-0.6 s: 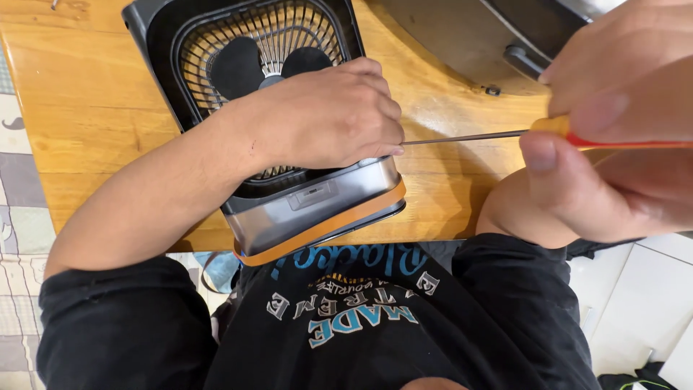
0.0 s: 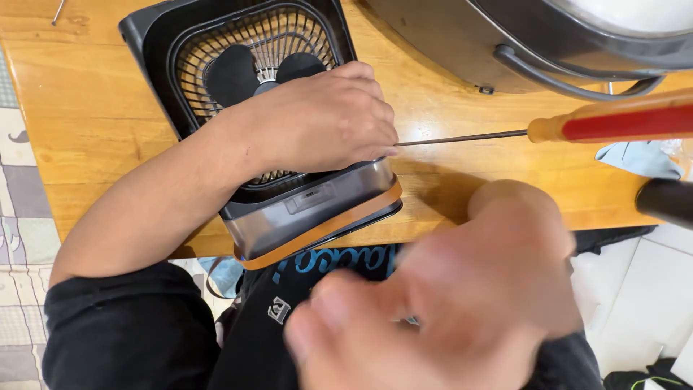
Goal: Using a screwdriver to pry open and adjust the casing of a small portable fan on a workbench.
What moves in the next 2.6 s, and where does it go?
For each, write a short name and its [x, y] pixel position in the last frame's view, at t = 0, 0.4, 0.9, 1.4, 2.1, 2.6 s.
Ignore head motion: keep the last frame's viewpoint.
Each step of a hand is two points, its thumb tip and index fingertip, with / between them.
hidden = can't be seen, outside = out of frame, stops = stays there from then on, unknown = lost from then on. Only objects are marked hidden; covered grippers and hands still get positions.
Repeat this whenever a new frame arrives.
left hand: [393, 151]/[367, 159] [394, 152]/[377, 158] [394, 154]/[371, 162] [392, 156]/[352, 159] stops
right hand: [373, 284]/[344, 279] [306, 342]/[272, 369] [309, 344]/[294, 325] [585, 151]/[577, 77] [581, 141]/[541, 117] [550, 145]/[580, 119]

